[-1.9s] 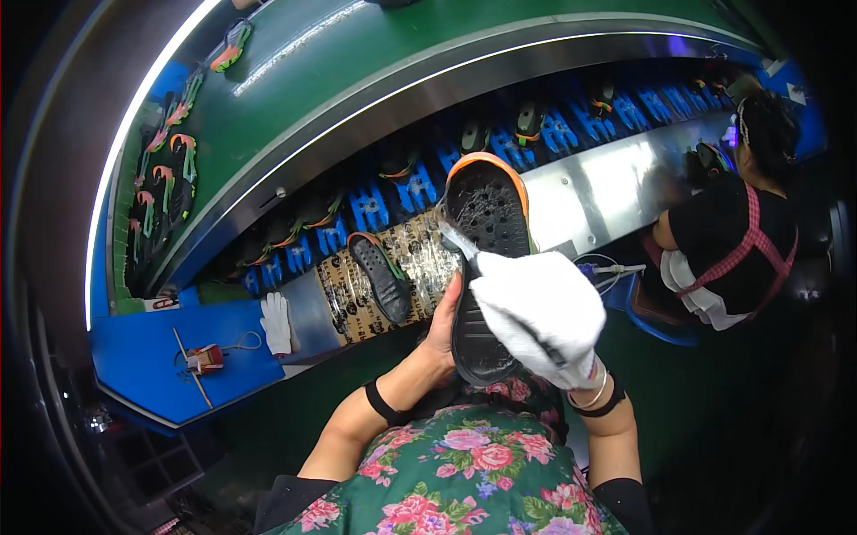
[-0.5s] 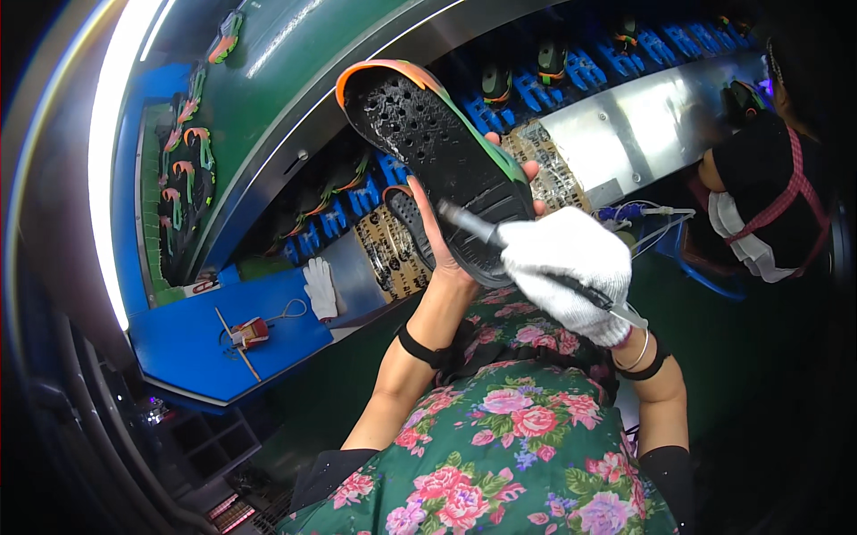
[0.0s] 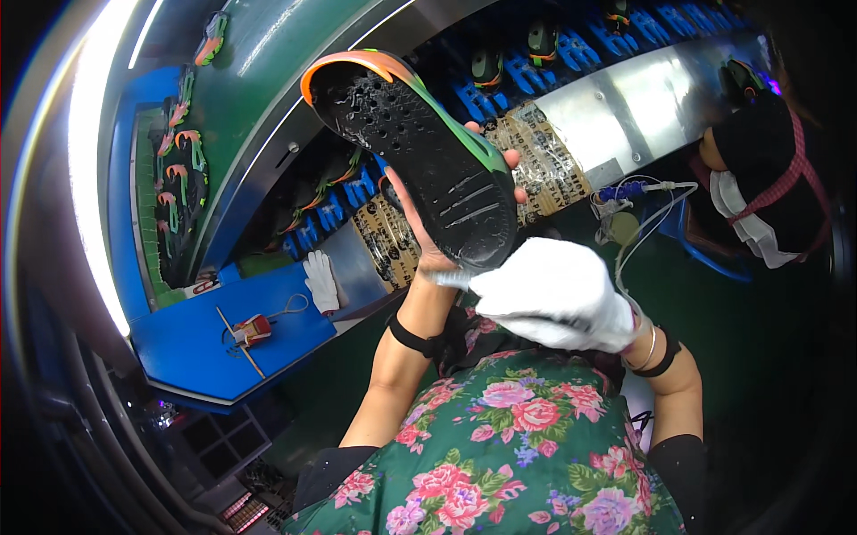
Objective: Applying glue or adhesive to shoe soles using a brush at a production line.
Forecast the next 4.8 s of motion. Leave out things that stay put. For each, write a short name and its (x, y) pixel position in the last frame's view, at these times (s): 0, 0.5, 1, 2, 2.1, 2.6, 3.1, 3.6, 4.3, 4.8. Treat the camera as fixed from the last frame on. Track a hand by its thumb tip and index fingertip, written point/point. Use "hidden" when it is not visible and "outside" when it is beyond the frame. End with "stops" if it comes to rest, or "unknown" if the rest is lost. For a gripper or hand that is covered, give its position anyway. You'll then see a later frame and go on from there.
glue brush with black handle: (474, 282) (491, 242) (492, 270) (525, 137) (489, 153) (503, 190) (541, 193) (577, 189) (507, 195) (516, 192)
black sole with orange heel: (422, 158) (458, 141) (515, 142) (482, 171) (470, 177) (215, 150) (208, 125) stops
black sole with orange heel: hidden hidden hidden hidden hidden hidden hidden (335, 0) (508, 253) (485, 210)
left hand: (376, 164)/(471, 118) (411, 160)/(497, 125) (451, 170)/(508, 156) (450, 171)/(515, 165) (438, 179)/(498, 168) (199, 182)/(225, 119) outside (278, 51)/(270, 60) (433, 203)/(518, 197) (402, 198)/(513, 185)
right hand: (505, 300)/(486, 286) (522, 281)/(502, 267) (521, 308)/(493, 299) (539, 156)/(524, 138) (517, 183)/(497, 167) (526, 195)/(519, 175) (561, 195)/(557, 180) (593, 192)/(588, 177) (538, 203)/(526, 169) (546, 212)/(540, 182)

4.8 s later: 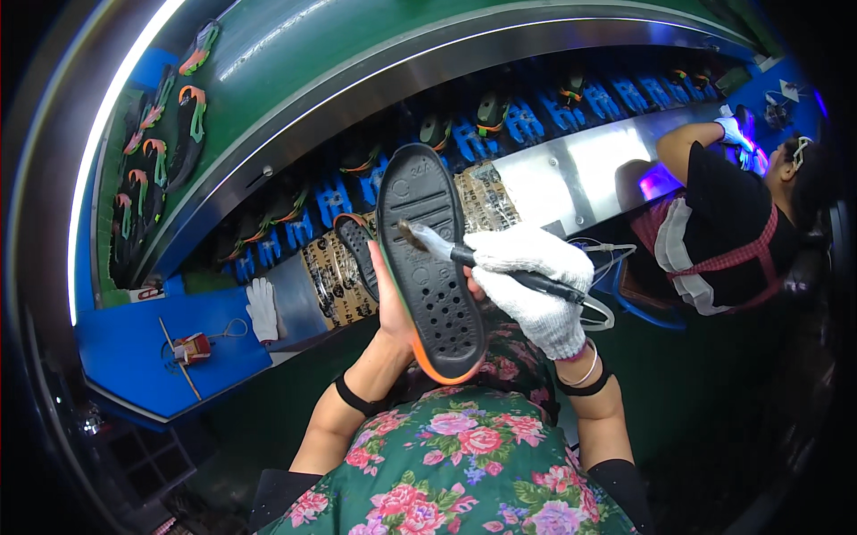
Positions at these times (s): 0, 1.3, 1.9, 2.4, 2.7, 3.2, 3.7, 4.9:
glue brush with black handle: (459, 254) (432, 265) (443, 270) (465, 256) (468, 267) (462, 286) (479, 282) (490, 292)
black sole with orange heel: (428, 265) (440, 244) (434, 241) (423, 230) (417, 215) (408, 202) (418, 195) (438, 182)
left hand: (355, 245)/(456, 245) (372, 253)/(454, 229) (392, 238)/(475, 228) (348, 226)/(461, 217) (349, 215)/(462, 218) (330, 212)/(443, 183) (342, 201)/(455, 189) (368, 177)/(474, 188)
right hand: (483, 273)/(481, 248) (467, 310)/(452, 281) (466, 315)/(450, 294) (482, 304)/(473, 285) (487, 306)/(480, 292) (485, 320)/(480, 310) (500, 307)/(498, 289) (507, 321)/(502, 304)

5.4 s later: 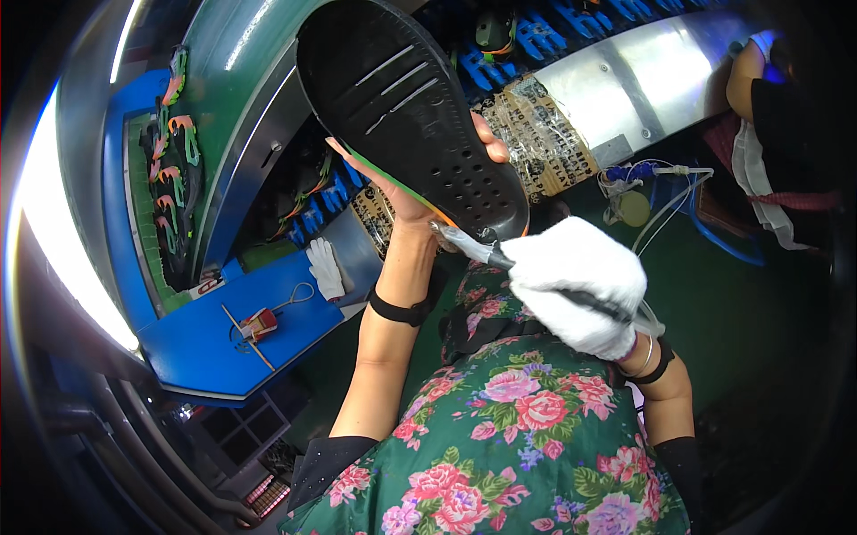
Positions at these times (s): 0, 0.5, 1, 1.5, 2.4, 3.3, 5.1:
glue brush with black handle: (494, 257) (509, 287) (506, 260) (513, 276) (525, 206) (509, 142) (523, 234)
black sole with orange heel: (412, 127) (446, 135) (508, 157) (490, 164) (495, 175) (507, 166) (442, 116)
left hand: (325, 155)/(465, 123) (328, 140)/(486, 113) (407, 112)/(530, 131) (429, 107)/(522, 134) (433, 181)/(503, 158) (470, 179)/(533, 158) (378, 149)/(477, 73)
right hand: (525, 286)/(522, 277) (536, 295)/(535, 281) (536, 301)/(508, 290) (544, 281)/(532, 263) (552, 240)/(546, 228) (544, 227)/(519, 188) (549, 272)/(541, 261)

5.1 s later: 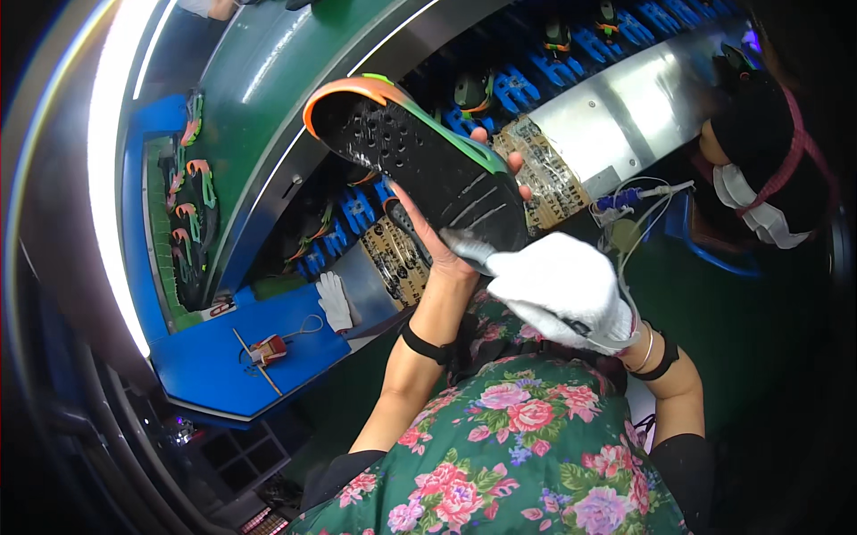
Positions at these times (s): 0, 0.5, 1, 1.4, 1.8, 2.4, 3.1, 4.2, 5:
glue brush with black handle: (493, 259) (502, 274) (499, 281) (487, 298) (487, 309) (525, 204) (523, 217) (573, 191) (539, 223)
black sole with orange heel: (428, 163) (436, 169) (488, 182) (483, 172) (458, 165) (280, 187) (225, 117) stops
black sole with orange heel: hidden hidden hidden hidden hidden hidden outside (384, 228) (502, 220)
left hand: (375, 192)/(455, 125) (375, 188)/(485, 145) (422, 181)/(515, 158) (408, 184)/(496, 155) (407, 169)/(491, 147) (245, 239)/(310, 153) (317, 26)/(276, 12) (293, 181)/(327, 171) (436, 211)/(513, 195)
right hand: (517, 292)/(507, 281) (532, 297)/(522, 284) (530, 322)/(500, 314) (511, 333)/(495, 328) (512, 306)/(504, 294) (552, 215)/(538, 187) (544, 216)/(535, 202) (600, 196)/(584, 178) (559, 240)/(551, 211)

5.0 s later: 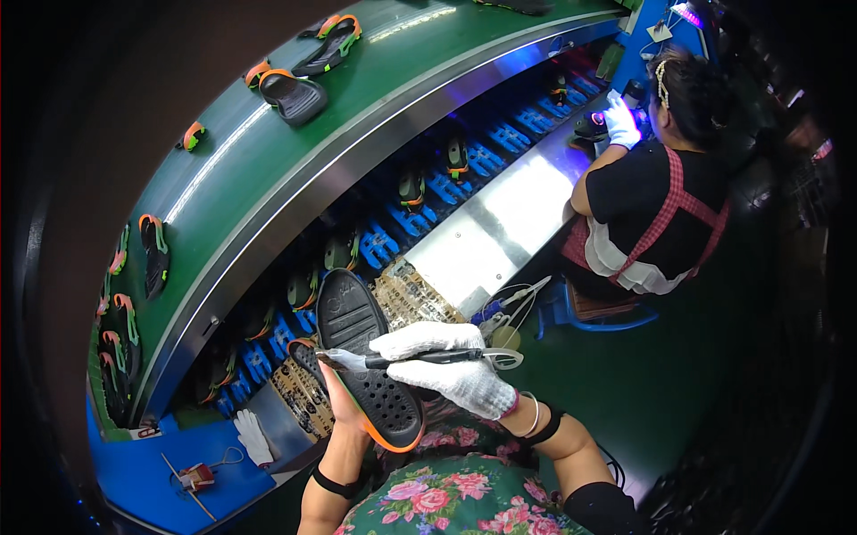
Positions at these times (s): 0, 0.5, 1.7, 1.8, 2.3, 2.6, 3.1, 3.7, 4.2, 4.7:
glue brush with black handle: (375, 361) (381, 353) (344, 346) (348, 348) (371, 342) (373, 349) (373, 373) (384, 372) (393, 363) (399, 364)
black sole with orange heel: (367, 361) (373, 347) (371, 337) (367, 336) (368, 335) (357, 330) (347, 320) (337, 312) (333, 303) (334, 296)
left hand: (317, 358)/(373, 340) (312, 341)/(368, 310) (332, 356)/(389, 330) (333, 351)/(390, 327) (320, 345)/(388, 318) (305, 341)/(387, 324) (308, 331)/(388, 337) (283, 330)/(372, 303) (275, 320)/(370, 302) (287, 311)/(371, 308)
right hand: (394, 371)/(384, 351) (406, 366)/(398, 353) (382, 389)/(355, 366) (386, 378)/(361, 354) (392, 378)/(368, 362) (395, 382)/(373, 369) (405, 394)/(389, 379) (413, 396)/(399, 388) (418, 383)/(411, 375) (425, 384)/(416, 371)

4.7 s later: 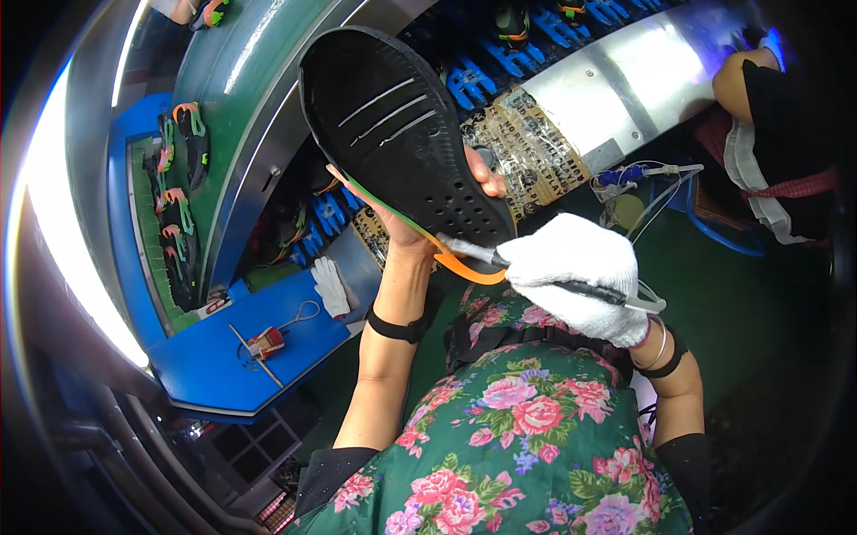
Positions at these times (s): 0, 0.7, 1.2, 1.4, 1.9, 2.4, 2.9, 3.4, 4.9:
glue brush with black handle: (494, 255) (498, 263) (492, 265) (530, 243) (527, 260) (533, 259) (538, 261) (531, 270) (548, 268)
black sole with orange heel: (404, 152) (410, 135) (435, 130) (435, 131) (436, 129) (456, 136) (459, 138) (467, 141) (506, 134)
left hand: (337, 176)/(463, 167) (325, 161)/(470, 143) (338, 148)/(475, 107) (337, 150)/(479, 107) (341, 145)/(484, 114) (358, 135)/(498, 112) (357, 129)/(508, 122) (305, 145)/(446, 82) (390, 88)/(543, 111)
right hand: (524, 288)/(516, 272) (524, 304)/(506, 290) (524, 301)/(517, 290) (550, 276)/(548, 266) (552, 289)/(550, 279) (549, 303)/(536, 292) (564, 279)/(563, 269) (551, 313)/(542, 307) (556, 313)/(556, 301)

